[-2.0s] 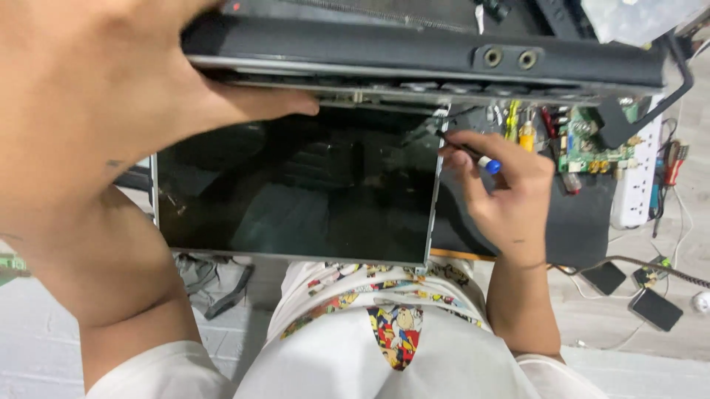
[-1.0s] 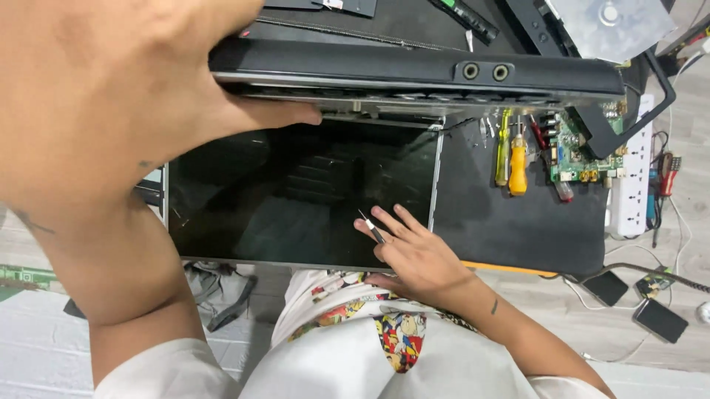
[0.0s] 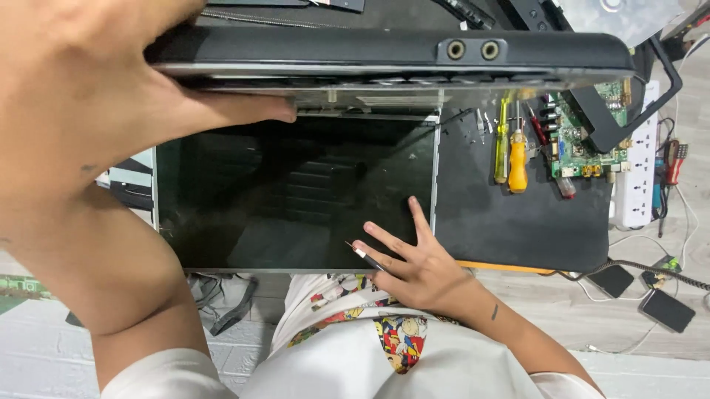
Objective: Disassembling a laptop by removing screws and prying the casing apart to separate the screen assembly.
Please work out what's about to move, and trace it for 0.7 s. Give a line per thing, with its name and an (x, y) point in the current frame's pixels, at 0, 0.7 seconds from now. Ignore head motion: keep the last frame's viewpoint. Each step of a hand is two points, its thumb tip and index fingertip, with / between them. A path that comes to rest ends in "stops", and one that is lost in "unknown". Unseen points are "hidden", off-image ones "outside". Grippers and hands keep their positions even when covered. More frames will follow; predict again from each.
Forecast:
black laptop base with loose keyboard: (383, 61) (363, 31)
small blue-capped screwdriver: (366, 258) (378, 231)
right hand: (369, 274)/(379, 270) (376, 259)/(397, 252)

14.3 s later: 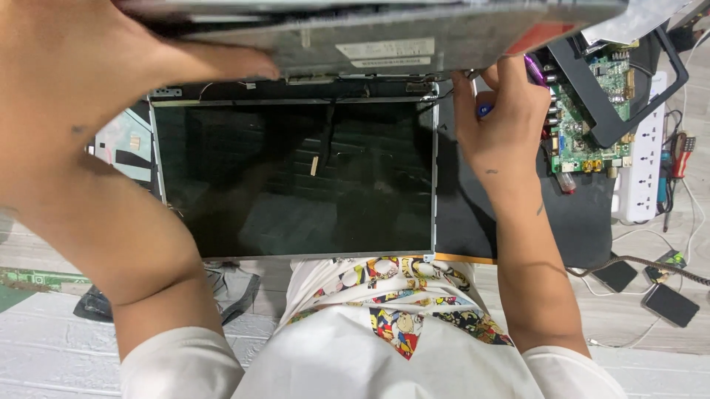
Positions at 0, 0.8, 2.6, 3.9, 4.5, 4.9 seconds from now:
black laptop base with loose keyboard: hidden (377, 73) hidden (388, 36) (381, 49) (376, 58)
right hand: (463, 76)/(481, 44) (462, 95)/(463, 90) (456, 81)/(475, 61) (457, 75)/(477, 51) (453, 72)/(472, 53) (456, 84)/(473, 61)

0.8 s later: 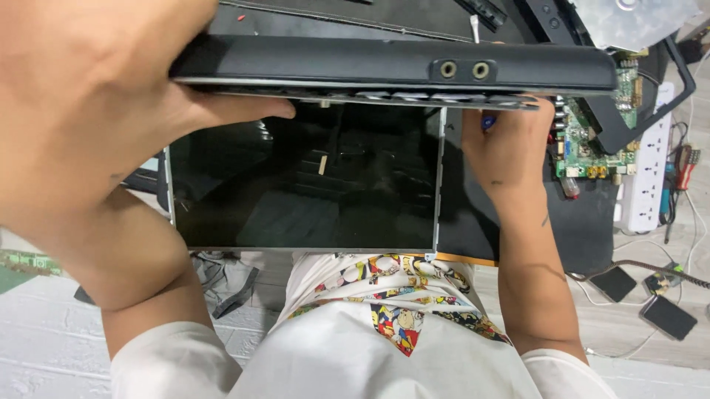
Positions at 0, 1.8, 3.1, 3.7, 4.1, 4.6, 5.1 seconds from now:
black laptop base with loose keyboard: (388, 71) hidden (401, 35) (393, 47) (388, 56) (381, 67) (383, 63)
small blue-capped screwdriver: (488, 120) (480, 109) (481, 108) (483, 106) (488, 112) (515, 118) hidden
right hand: (472, 97)/(473, 92) (466, 83)/(486, 63) (468, 77)/(489, 53) (464, 73)/(484, 55) (467, 85)/(484, 63) (490, 110)/(498, 104) (477, 113)/(486, 114)

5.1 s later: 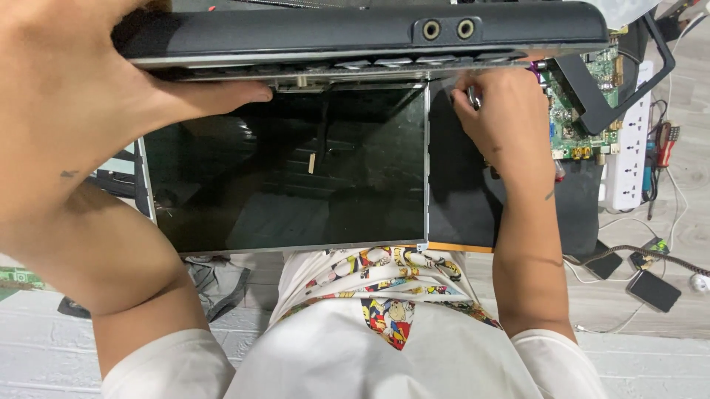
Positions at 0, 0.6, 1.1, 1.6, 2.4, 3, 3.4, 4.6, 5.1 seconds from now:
black laptop base with loose keyboard: (361, 44) (360, 38) (360, 39) (361, 41) (367, 37) (368, 34) (368, 25) (373, 41) (382, 42)
small blue-capped screwdriver: hidden hidden hidden hidden hidden hidden (459, 102) (481, 93) (481, 96)
metal tweezers: (473, 98) (473, 98) (473, 98) (473, 98) (473, 98) (463, 93) (443, 89) (467, 95) (465, 99)
left hand: (242, 86)/outside (225, 72)/outside unknown
right hand: (460, 97)/(470, 97) (478, 93)/(478, 81) (476, 85)/(479, 75) (471, 83)/(479, 69) (474, 83)/(485, 80) (453, 90)/(455, 82) (446, 107)/(427, 96) (454, 96)/(459, 84) (452, 97)/(453, 86)

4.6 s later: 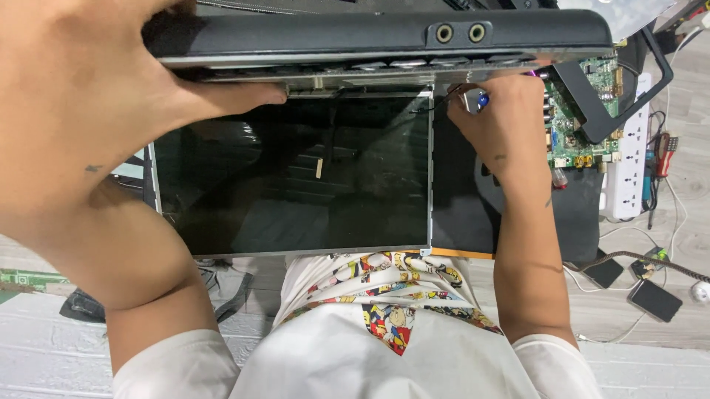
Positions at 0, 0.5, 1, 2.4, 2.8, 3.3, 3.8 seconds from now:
black laptop base with loose keyboard: (377, 50) (386, 51) (391, 51) (382, 45) (377, 32) (354, 13) outside
metal tweezers: (467, 102) (466, 106) (459, 97) (450, 100) (455, 95) (452, 92) (455, 69)
left hand: (255, 91)/(207, 8) (262, 86)/(200, 13) (270, 78)/(209, 7) (267, 64)/outside (272, 63)/outside (261, 21)/outside outside
right hand: (455, 103)/(460, 92) (453, 104)/(454, 94) (456, 109)/(452, 97) (442, 87)/(439, 79) (449, 94)/(429, 82) (450, 101)/(438, 88) (448, 100)/(440, 89)

